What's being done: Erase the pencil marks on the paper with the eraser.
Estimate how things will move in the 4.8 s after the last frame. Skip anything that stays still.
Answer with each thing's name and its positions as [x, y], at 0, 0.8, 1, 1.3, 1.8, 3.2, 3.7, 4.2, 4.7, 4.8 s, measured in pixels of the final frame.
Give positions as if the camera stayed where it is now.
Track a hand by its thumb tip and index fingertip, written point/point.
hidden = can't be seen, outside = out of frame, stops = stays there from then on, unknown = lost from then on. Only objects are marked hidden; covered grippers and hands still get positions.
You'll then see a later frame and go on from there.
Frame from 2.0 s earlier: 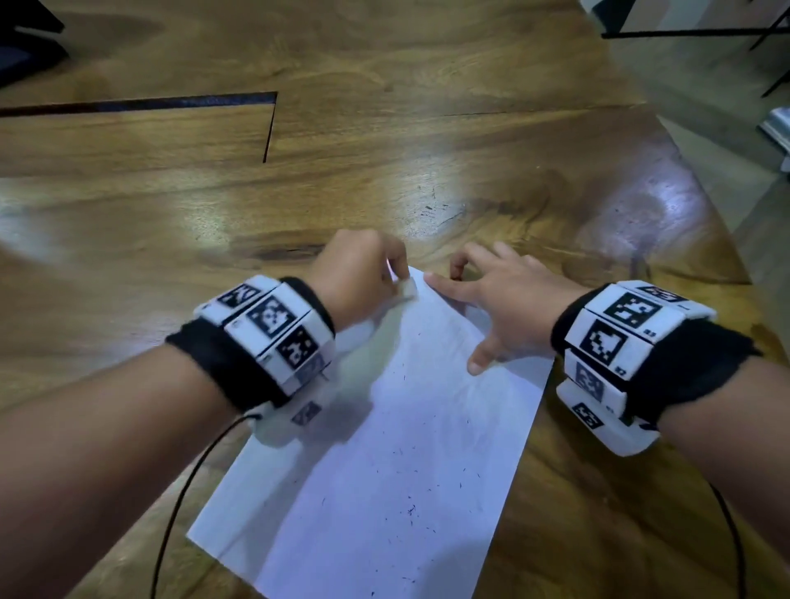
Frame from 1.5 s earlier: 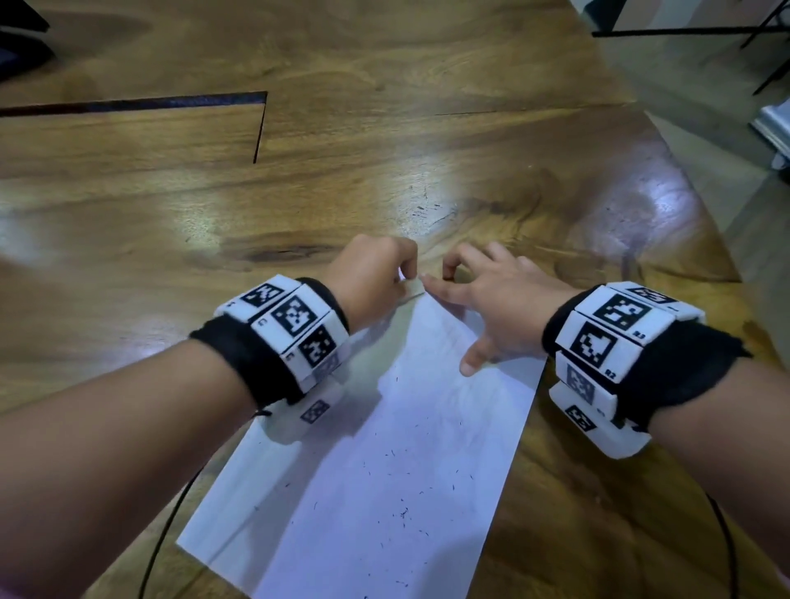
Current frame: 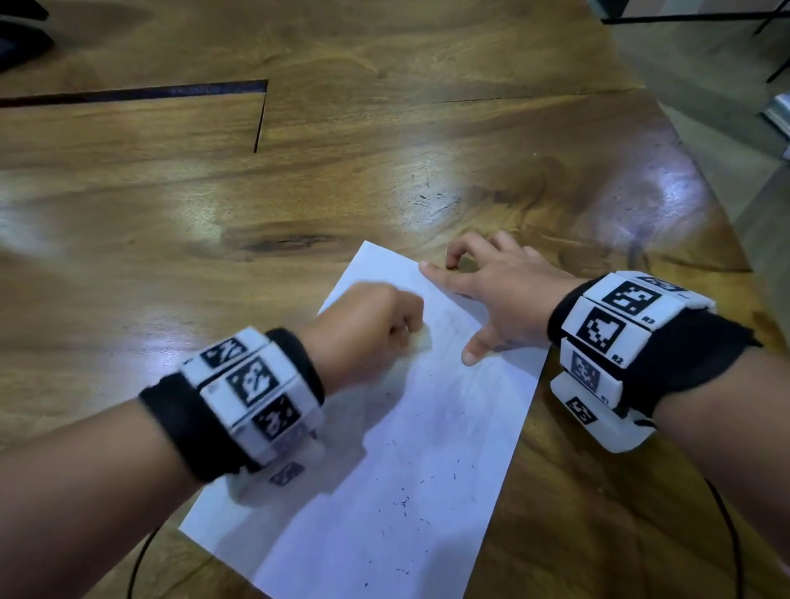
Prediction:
small white eraser: [418, 338] [446, 350] [442, 294] [440, 371] [445, 318] [411, 374] [407, 382] [397, 323] [407, 328] [414, 383]
left hand: [415, 336]/[409, 343] [433, 341]/[439, 355] [434, 293]/[445, 300] [428, 353]/[439, 365] [440, 310]/[441, 313] [396, 356]/[407, 368] [391, 371]/[392, 381] [387, 323]/[395, 328] [400, 319]/[404, 327] [405, 381]/[401, 389]
right hand: [456, 360]/[414, 262] [474, 353]/[426, 269] [473, 356]/[434, 274] [474, 354]/[430, 268] stops

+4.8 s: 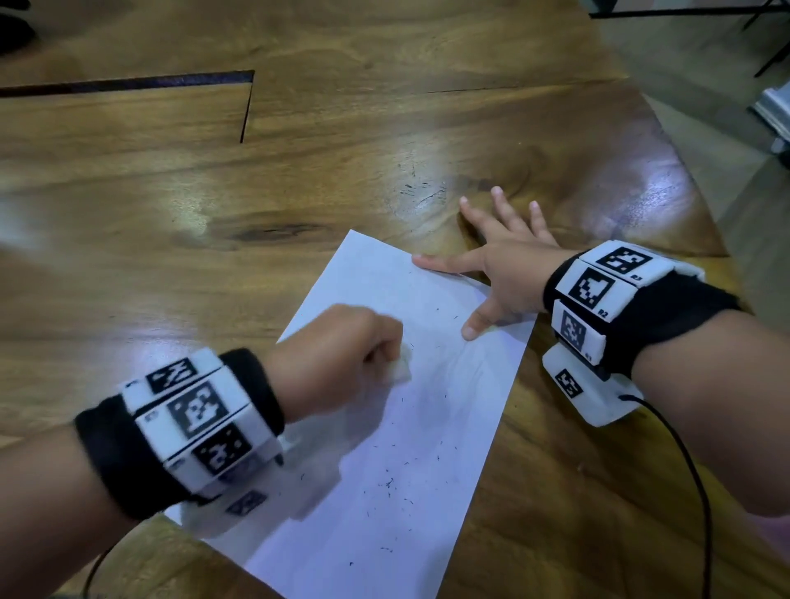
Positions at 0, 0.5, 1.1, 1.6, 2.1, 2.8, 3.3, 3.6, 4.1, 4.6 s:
small white eraser: [397, 367] [430, 400] [460, 317] [467, 313] [473, 322] [429, 443] [428, 459] [424, 423] [400, 377] [441, 285]
left hand: [389, 366]/[384, 372] [413, 398]/[399, 403] [452, 306]/[462, 301] [463, 312]/[462, 308] [470, 318]/[466, 318] [420, 425]/[413, 434] [430, 450]/[425, 453] [434, 421]/[428, 417] [414, 375]/[412, 362] [444, 279]/[442, 271]
right hand: [454, 337]/[413, 254] [454, 337]/[414, 254] [499, 357]/[448, 288] [500, 357]/[444, 281] [498, 358]/[445, 287] [498, 358]/[444, 277] [499, 352]/[440, 275] [474, 326]/[428, 258] [466, 346]/[439, 255] [450, 361]/[447, 247]

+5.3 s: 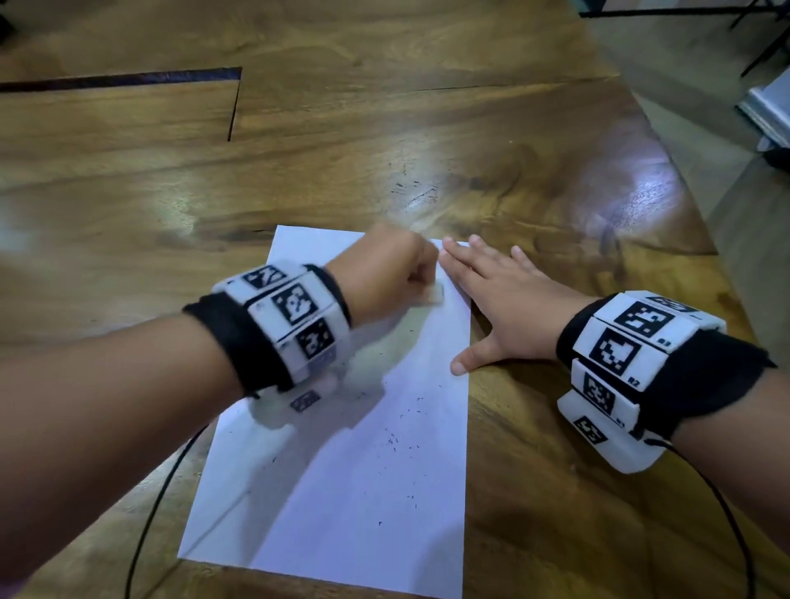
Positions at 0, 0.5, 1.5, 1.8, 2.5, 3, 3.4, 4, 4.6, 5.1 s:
small white eraser: [431, 293] [418, 351] [431, 360] [431, 411] [441, 425] [443, 361] [402, 353] [400, 321] [407, 321] [414, 350]
left hand: [426, 288]/[425, 287] [399, 341]/[409, 344] [430, 357]/[425, 361] [423, 406]/[420, 417] [435, 408]/[433, 422] [435, 352]/[442, 352] [405, 351]/[401, 353] [410, 316]/[399, 313] [409, 313]/[404, 312] [405, 340]/[408, 345]
right hand: [443, 373]/[437, 247] [443, 373]/[437, 246] [443, 371]/[437, 247] [443, 372]/[437, 248] [442, 339]/[437, 246] stops

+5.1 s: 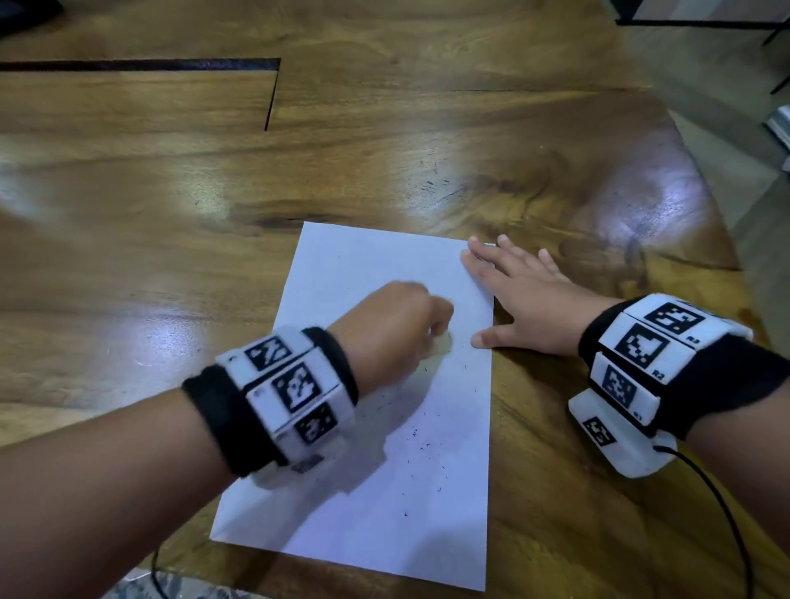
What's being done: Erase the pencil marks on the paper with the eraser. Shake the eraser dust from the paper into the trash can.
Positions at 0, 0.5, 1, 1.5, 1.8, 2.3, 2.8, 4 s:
white sheet of paper: [373, 385] [373, 385] [373, 385] [373, 385] [373, 385] [373, 385] [373, 385] [329, 461]
small white eraser: [439, 343] [446, 382] [424, 392] [387, 389] [394, 365] [379, 223] [384, 193] [384, 193]
left hand: [431, 333]/[434, 338] [432, 371]/[429, 375] [415, 391]/[411, 389] [384, 380]/[370, 390] [400, 356]/[393, 360] [370, 220]/[376, 212] [337, 212]/[359, 204] [130, 566]/[4, 506]
right hand: [464, 338]/[461, 246] [463, 340]/[460, 246] [463, 339]/[459, 245] [464, 338]/[458, 246] [465, 339]/[458, 245] [462, 337]/[458, 243] [441, 298]/[465, 229] [430, 328]/[427, 319]

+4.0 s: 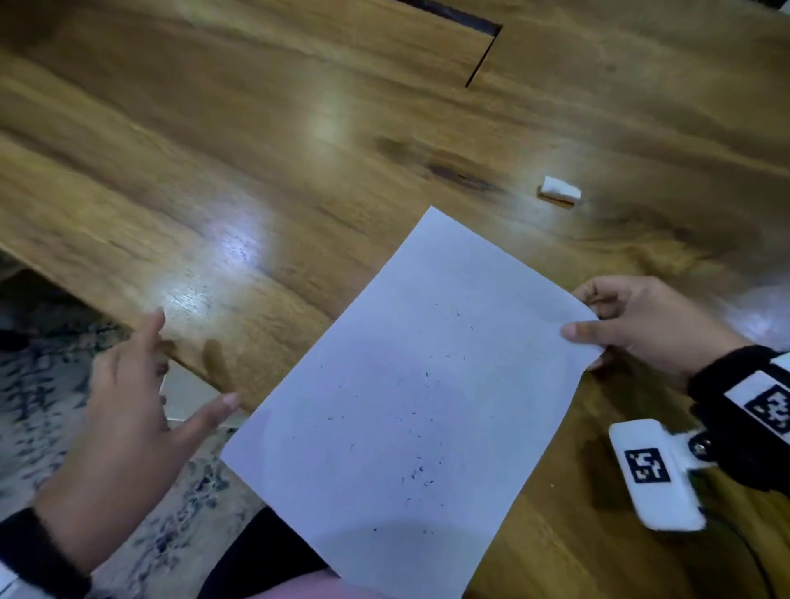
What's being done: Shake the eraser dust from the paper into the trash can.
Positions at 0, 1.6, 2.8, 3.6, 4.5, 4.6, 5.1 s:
white sheet of paper: [420, 401] [74, 522] [187, 455] [167, 454] [165, 457] [165, 452] [161, 466]
left hand: [239, 399]/[172, 302] outside [119, 491]/[126, 480] [120, 485]/[123, 481] [110, 484]/[111, 475] [114, 481]/[113, 471] [108, 486]/[114, 475]
right hand: [559, 331]/[561, 322] [150, 416]/[118, 374] [251, 392]/[243, 377] [178, 434]/[186, 404] [223, 407]/[236, 387] [196, 422]/[205, 396] [186, 430]/[192, 413]

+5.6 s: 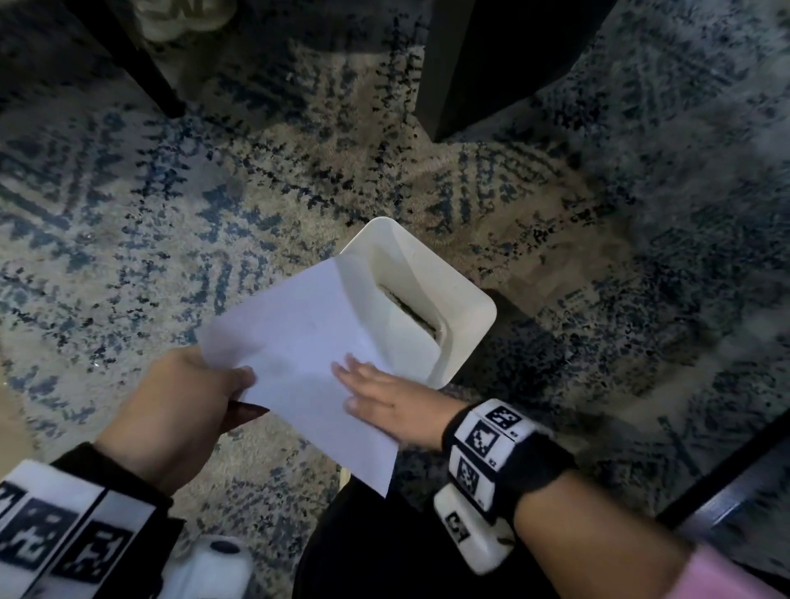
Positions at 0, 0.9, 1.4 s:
white sheet of paper: [318, 352] [295, 367] [295, 348]
left hand: [256, 370]/[269, 348] [204, 378]/[213, 346] [219, 369]/[229, 332]
right hand: [344, 408]/[335, 368] [428, 351]/[419, 321] [411, 369]/[408, 329]

